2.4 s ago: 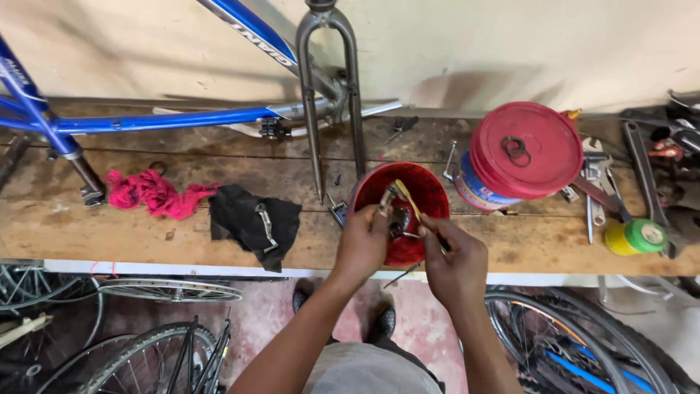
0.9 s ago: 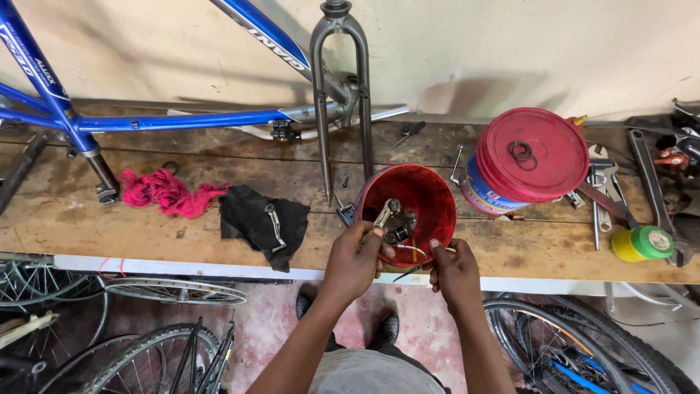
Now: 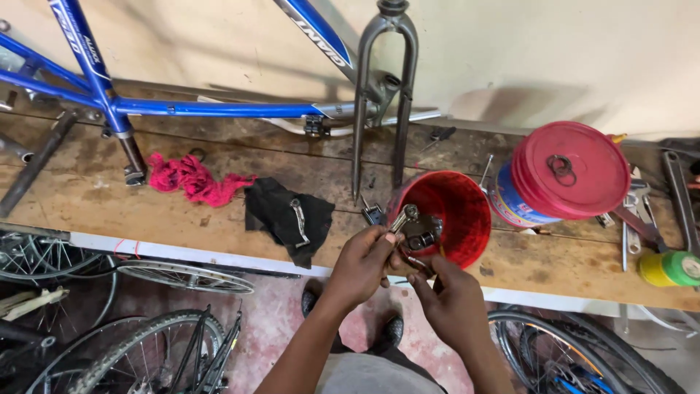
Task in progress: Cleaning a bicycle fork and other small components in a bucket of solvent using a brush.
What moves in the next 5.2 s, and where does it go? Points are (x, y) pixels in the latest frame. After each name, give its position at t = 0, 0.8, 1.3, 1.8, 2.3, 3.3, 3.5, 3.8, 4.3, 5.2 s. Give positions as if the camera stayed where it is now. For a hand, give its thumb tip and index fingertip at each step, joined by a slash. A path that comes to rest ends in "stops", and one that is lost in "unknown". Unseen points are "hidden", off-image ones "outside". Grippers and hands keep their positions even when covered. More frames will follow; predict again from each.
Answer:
silver brake arm with cable: (402, 220) (285, 198) (266, 192) (277, 157) (292, 178) (275, 190) stops
curved silver brake arm: (300, 222) (300, 222) (300, 222) (300, 222) (300, 222) (290, 205) (299, 221) stops
pink rag: (195, 181) (195, 181) (195, 181) (195, 181) (195, 181) (182, 170) (211, 163) (281, 211) (310, 233) (343, 259)
left hand: (393, 235)/(401, 247) (266, 200)/(270, 201) (248, 186)/(254, 183) (267, 135)/(266, 141) (274, 160)/(282, 160) (196, 155)/(191, 149) (193, 138)/(203, 146) (227, 176)/(242, 179) (283, 201)/(305, 215) (338, 224)/(355, 216)
right hand: (413, 278)/(414, 265) (299, 209)/(297, 204) (273, 208)/(271, 207) (240, 177)/(239, 177) (235, 211)/(254, 198) (279, 198)/(283, 196) (281, 173)/(273, 178) (274, 183)/(273, 182) (290, 203)/(299, 222) (364, 265)/(330, 224)

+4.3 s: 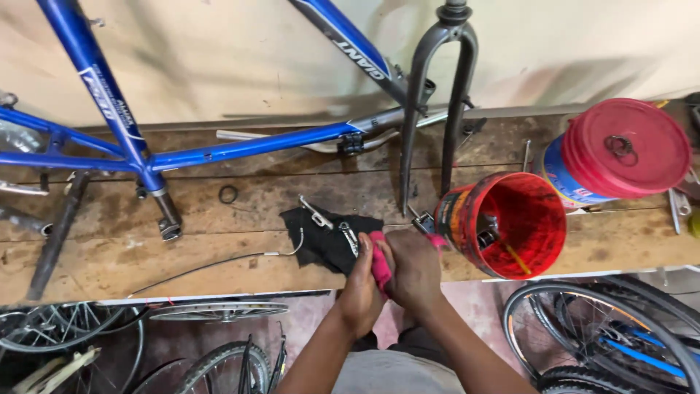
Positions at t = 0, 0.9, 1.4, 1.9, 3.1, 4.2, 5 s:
pink rag: (381, 260) (443, 286) (436, 247) (410, 234) (401, 230) (440, 219) (440, 219)
open red bucket: (507, 225) (507, 225) (507, 225) (507, 225) (507, 225) (521, 221) (494, 237)
left hand: (361, 238)/(387, 249) (412, 247)/(427, 235) (384, 218)/(442, 224) (395, 239)/(441, 250) (386, 205)/(384, 212) (504, 226)/(483, 217) (484, 254)/(459, 236)
right hand: (380, 242)/(390, 259) (520, 311)/(443, 263) (432, 278)/(412, 245) (403, 205)/(401, 235) (433, 273)/(414, 245) (576, 230)/(584, 215) (545, 238)/(547, 222)

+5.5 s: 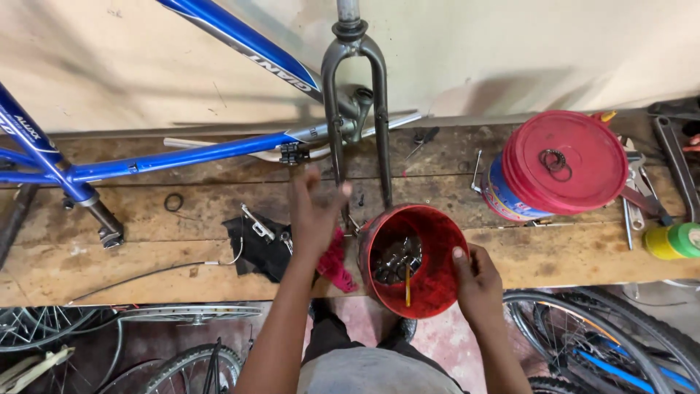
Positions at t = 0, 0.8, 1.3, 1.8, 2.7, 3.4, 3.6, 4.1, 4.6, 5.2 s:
yellow toothbrush: (408, 285) (408, 285) (408, 285) hidden hidden hidden hidden (498, 229) (496, 216) (494, 220)
open red bucket: (415, 260) (460, 246) (451, 228) (460, 233) stops
grey bicycle fork: (355, 93) (382, 96) (421, 106) (502, 154) (496, 178) stops
left hand: (346, 189)/(320, 177) (379, 139)/(368, 135) (415, 137)/(403, 127) (456, 177)/(443, 154) (432, 190)/(435, 180) (429, 191)/(427, 184) (428, 189)/(430, 178) (425, 194)/(426, 178) (423, 198)/(426, 181) (425, 197)/(426, 185)
right hand: (458, 252)/(454, 252) (508, 234)/(504, 232) (493, 207)/(496, 206) (463, 248)/(477, 240) (447, 254)/(456, 255) (445, 237)/(447, 241) (460, 239)/(468, 239) (522, 236)/(522, 228) (524, 213)/(523, 213) (516, 218)/(517, 216)

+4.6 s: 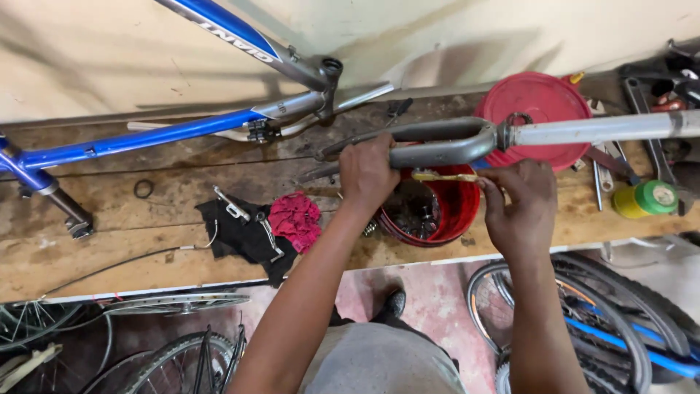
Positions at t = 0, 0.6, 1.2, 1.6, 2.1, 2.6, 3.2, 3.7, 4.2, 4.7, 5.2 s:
yellow toothbrush: (451, 177) (450, 181) (462, 194) (447, 203) (436, 202) (432, 199) (431, 195) (433, 195) (435, 195) (438, 194) (433, 190)
right hand: (482, 175)/(481, 174) (476, 181)/(476, 179) (487, 208)/(486, 199) (464, 232)/(455, 210) (439, 226)/(433, 202) (436, 233)/(433, 208) (435, 218)/(431, 197) (426, 198)/(427, 198) (417, 204)/(420, 214) (480, 220)/(459, 200) (482, 215)/(450, 192)

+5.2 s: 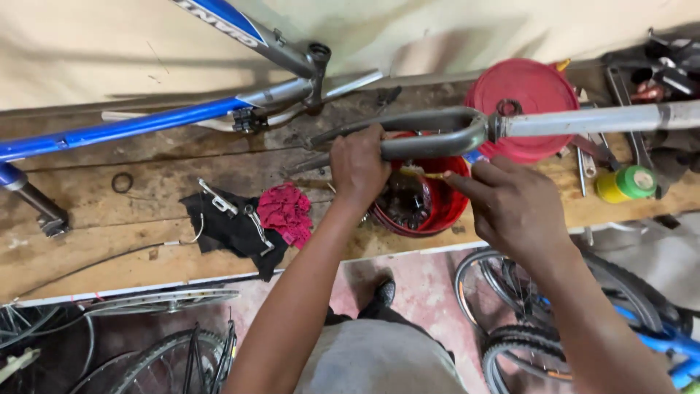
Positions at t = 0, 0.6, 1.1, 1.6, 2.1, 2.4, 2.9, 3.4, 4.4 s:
yellow toothbrush: (431, 175) (431, 172) (432, 175) (432, 172) (452, 187) (438, 186) (433, 183) (427, 180) (423, 179)
right hand: (479, 201)/(446, 177) (482, 192)/(451, 174) (480, 194)/(456, 186) (480, 194)/(453, 182) (484, 210)/(471, 188) (455, 207)/(444, 190) (449, 204)/(439, 186) (444, 210)/(435, 190) (439, 211)/(431, 190)

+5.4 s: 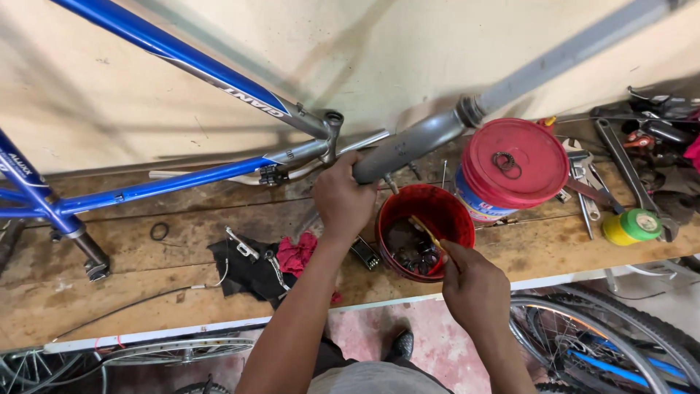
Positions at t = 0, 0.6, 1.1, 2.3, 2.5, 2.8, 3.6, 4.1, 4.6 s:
yellow toothbrush: (429, 234) (431, 243) hidden (454, 235) (455, 234) (453, 235) (449, 241) (438, 248) (441, 241)
grey bicycle fork: (423, 138) (422, 154) (429, 179) (452, 192) (452, 195) (455, 202) (456, 209) (445, 208) (451, 209)
left hand: (376, 179)/(370, 166) (381, 196)/(363, 188) (392, 210)/(376, 197) (408, 185)/(404, 192) (401, 184)/(403, 193) (417, 204)/(406, 195) (414, 198)/(408, 197) (404, 187)/(404, 194) (406, 182)/(408, 195)
right hand: (448, 261)/(443, 242) (442, 254)/(436, 243) (433, 243)/(437, 248) (476, 250)/(472, 241) (478, 246)/(472, 236) (481, 245)/(474, 235) (466, 247)/(465, 252) (459, 254)/(464, 259) (456, 243)/(464, 255)

